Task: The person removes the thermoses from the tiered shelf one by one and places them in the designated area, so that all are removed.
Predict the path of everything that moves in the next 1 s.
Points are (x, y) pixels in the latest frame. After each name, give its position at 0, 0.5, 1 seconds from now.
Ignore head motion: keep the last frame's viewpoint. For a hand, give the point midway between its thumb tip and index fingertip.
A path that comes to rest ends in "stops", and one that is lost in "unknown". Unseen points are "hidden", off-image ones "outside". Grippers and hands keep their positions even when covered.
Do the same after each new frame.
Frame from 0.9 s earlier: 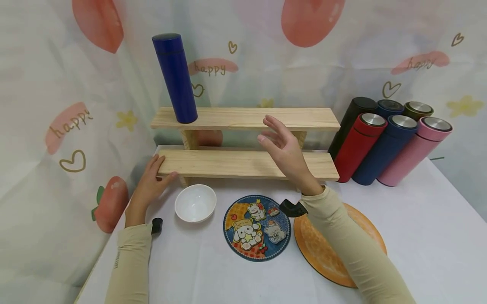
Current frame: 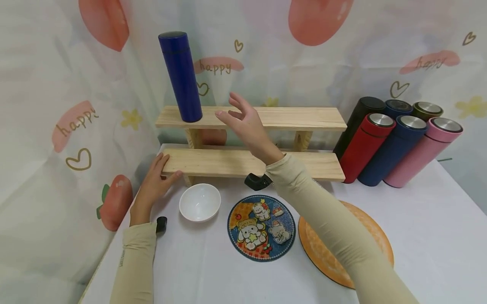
right hand: (232, 102) (208, 80) (193, 68)

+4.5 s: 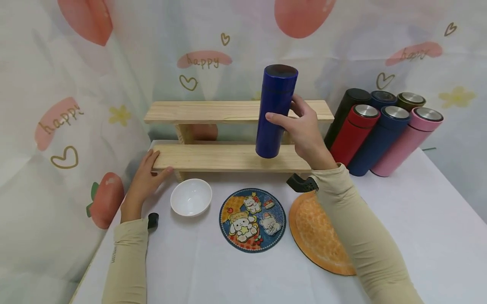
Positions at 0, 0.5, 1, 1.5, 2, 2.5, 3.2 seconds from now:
glossy royal blue thermos: (275, 111) (304, 118) (333, 125) (359, 128) (373, 135) (366, 146) (361, 156)
right hand: (282, 103) (313, 110) (342, 116) (368, 118) (384, 126) (376, 138) (369, 149)

